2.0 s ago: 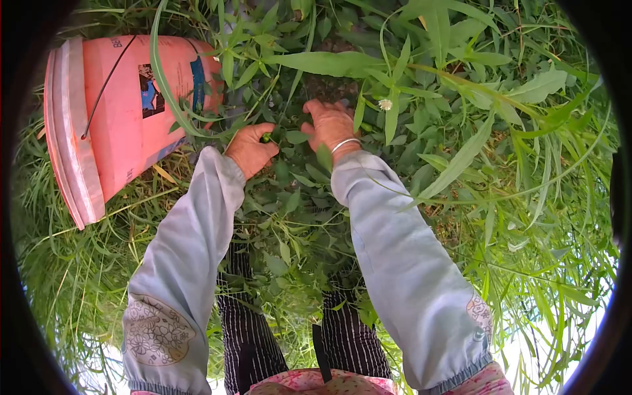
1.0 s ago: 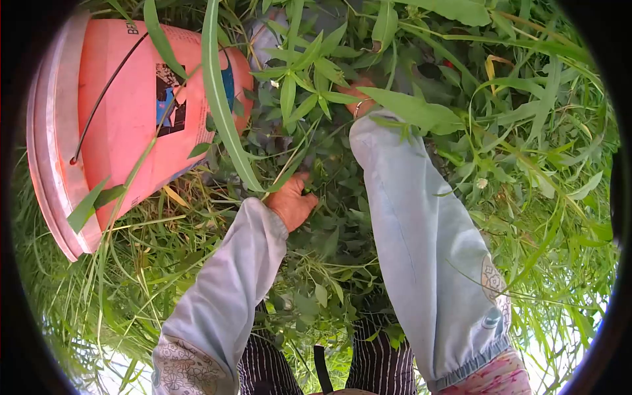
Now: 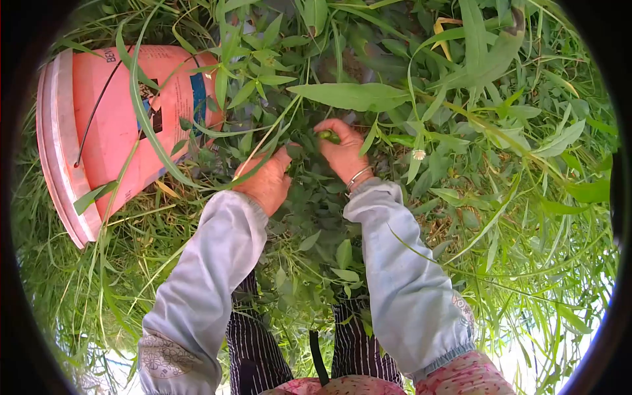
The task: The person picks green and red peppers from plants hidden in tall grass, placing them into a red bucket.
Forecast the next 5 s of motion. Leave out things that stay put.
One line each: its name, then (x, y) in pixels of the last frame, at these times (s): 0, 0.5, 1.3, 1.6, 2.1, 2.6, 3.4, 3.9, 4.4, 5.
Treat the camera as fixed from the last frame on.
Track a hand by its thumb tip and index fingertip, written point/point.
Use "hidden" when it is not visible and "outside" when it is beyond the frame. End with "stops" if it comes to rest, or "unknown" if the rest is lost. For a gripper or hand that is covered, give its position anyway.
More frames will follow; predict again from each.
bunch of green peppers: hidden (240, 207) (270, 245) (320, 223) (323, 232) (328, 237) (322, 234) (316, 245) (312, 239) (306, 232)
small handful of green peppers: (327, 135) (303, 190) (277, 230) (325, 206) hidden hidden hidden hidden hidden hidden
handful of red and green peppers: hidden hidden hidden hidden hidden hidden (364, 167) hidden hidden (341, 235)
left hand: (282, 178)/(295, 149) (264, 208)/(262, 173) (298, 252)/(283, 225) (334, 234)/(326, 211) (307, 243)/(313, 222) (309, 246)/(316, 226) (304, 244)/(312, 225) (297, 243)/(309, 232) (310, 243)/(315, 234) (286, 239)/(300, 220)
right hand: (314, 140)/(318, 129) (286, 193)/(289, 184) (301, 235)/(280, 215) (379, 229)/(374, 221) (351, 218)/(345, 212) (330, 167)/(341, 155) (367, 175)/(355, 170) (330, 218)/(328, 211) (330, 210)/(332, 206) (329, 238)/(337, 223)

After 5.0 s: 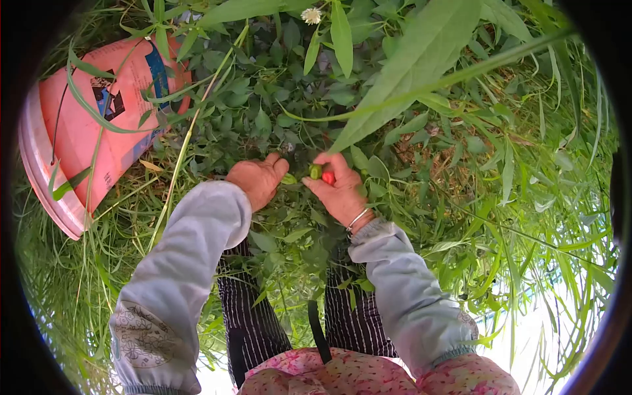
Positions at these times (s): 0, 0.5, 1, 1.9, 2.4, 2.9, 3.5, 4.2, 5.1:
handful of red and green peppers: (322, 175) (326, 181) (350, 168) hidden hidden hidden hidden hidden (34, 279)
left hand: (267, 190)/(279, 167) (296, 173)/(318, 145) (284, 174)/(294, 147) (266, 171)/(285, 142) (263, 165)/(276, 138) (260, 155)/(268, 137) (263, 149)/(277, 130) (284, 163)/(296, 144) unknown
right hand: (309, 180)/(315, 162) (315, 182)/(323, 165) (330, 167)/(338, 152) (312, 139)/(314, 120) (307, 136)/(311, 133) (339, 160)/(327, 149) (306, 217)/(300, 197) (303, 280)/(289, 273) unknown

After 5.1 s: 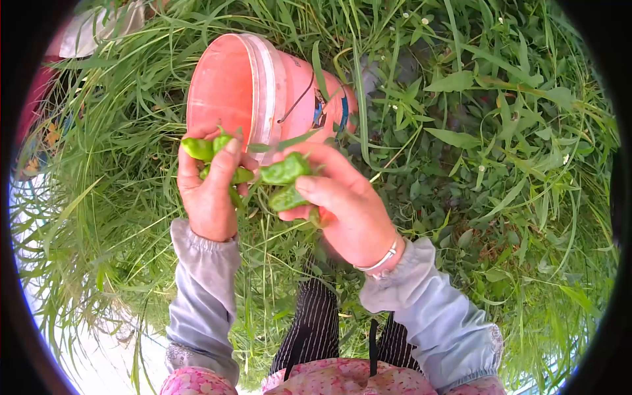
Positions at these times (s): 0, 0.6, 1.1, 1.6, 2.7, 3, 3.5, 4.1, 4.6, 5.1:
red plastic bucket: (265, 99) (267, 111) (280, 101) (261, 112) (300, 143) (316, 155) (321, 155) stops
left hand: (235, 145)/(222, 123) (202, 175)/(202, 177) (258, 183)/(261, 172) (225, 174)/(226, 166) (275, 221)/(270, 206) (303, 234)/(297, 222) (362, 270)/(354, 281) (436, 237)/(437, 226) (384, 231)/(387, 222) (398, 238)/(400, 232)
right hand: (306, 179)/(288, 156) (336, 236)/(329, 223) (372, 253)/(367, 247) (402, 247)/(397, 239) (396, 255)/(393, 237) (406, 251)/(401, 236) (400, 216)/(419, 198) (400, 239)/(405, 219) (474, 193)/(480, 167) (542, 208)/(544, 199)

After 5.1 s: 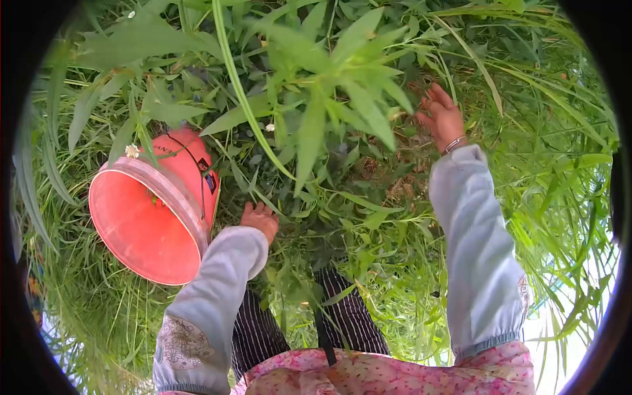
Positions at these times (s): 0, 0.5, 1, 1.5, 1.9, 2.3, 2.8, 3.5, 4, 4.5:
left hand: (267, 227)/(271, 218) (350, 208)/(355, 202) (327, 168)/(321, 163) (323, 148)/(319, 149) (336, 184)/(339, 185) (387, 169)/(399, 150) (344, 222)/(343, 218) (321, 125)/(334, 115) (257, 149)/(269, 133) (259, 177)/(268, 160)
right hand: (428, 100)/(430, 86) (431, 146)/(429, 137) (417, 176)/(419, 168) (410, 166)/(413, 147) (368, 152)/(365, 130) (413, 189)/(391, 184) (398, 209)/(390, 203) (368, 128)/(352, 117) (349, 139)/(348, 123) (318, 145)/(324, 133)

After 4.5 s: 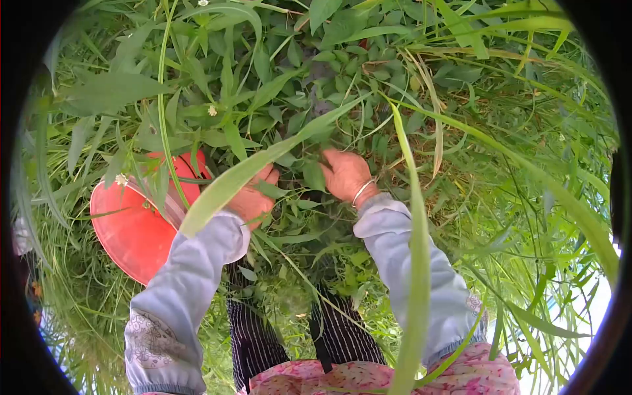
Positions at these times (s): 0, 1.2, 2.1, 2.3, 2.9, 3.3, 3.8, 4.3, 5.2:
left hand: (259, 195)/(269, 178) (292, 206)/(297, 188) (303, 200)/(306, 184) (303, 206)/(305, 191) (306, 208)/(302, 197) (322, 181)/(320, 171) (340, 182)/(342, 176) (332, 177)/(340, 170) (368, 147)/(365, 136)
right hand: (317, 165)/(323, 153) (329, 181)/(341, 177) (420, 136)/(417, 128) (419, 150)/(421, 140) (394, 111)/(395, 112) (406, 117)/(405, 113) (366, 123)/(379, 103) (371, 104)/(369, 106) (415, 111)/(402, 118)

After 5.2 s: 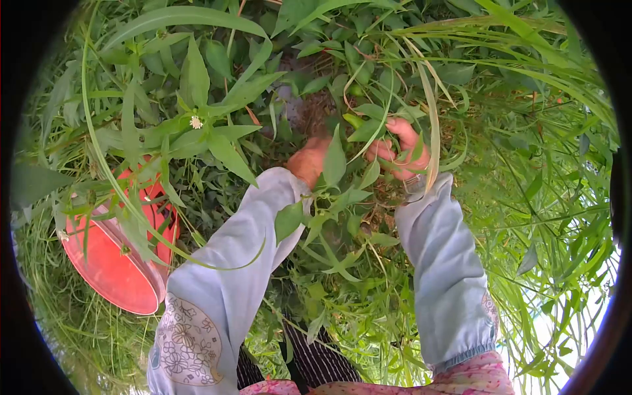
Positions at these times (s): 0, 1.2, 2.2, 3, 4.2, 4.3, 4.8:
single green pepper: (354, 120) (354, 120) (354, 120) hidden (456, 228) (439, 235) (365, 309)
left hand: (337, 160)/(335, 147) (319, 136)/(320, 131) (337, 113)/(337, 107) (326, 191)/(320, 183) (247, 80)/(249, 68) (254, 75)/(255, 68) (263, 99)/(253, 100)
right hand: (390, 120)/(374, 128) (388, 127)/(383, 139) (362, 137)/(353, 133) (469, 132)/(462, 127) (463, 219)/(458, 212) (447, 226)/(444, 212) (385, 293)/(377, 288)

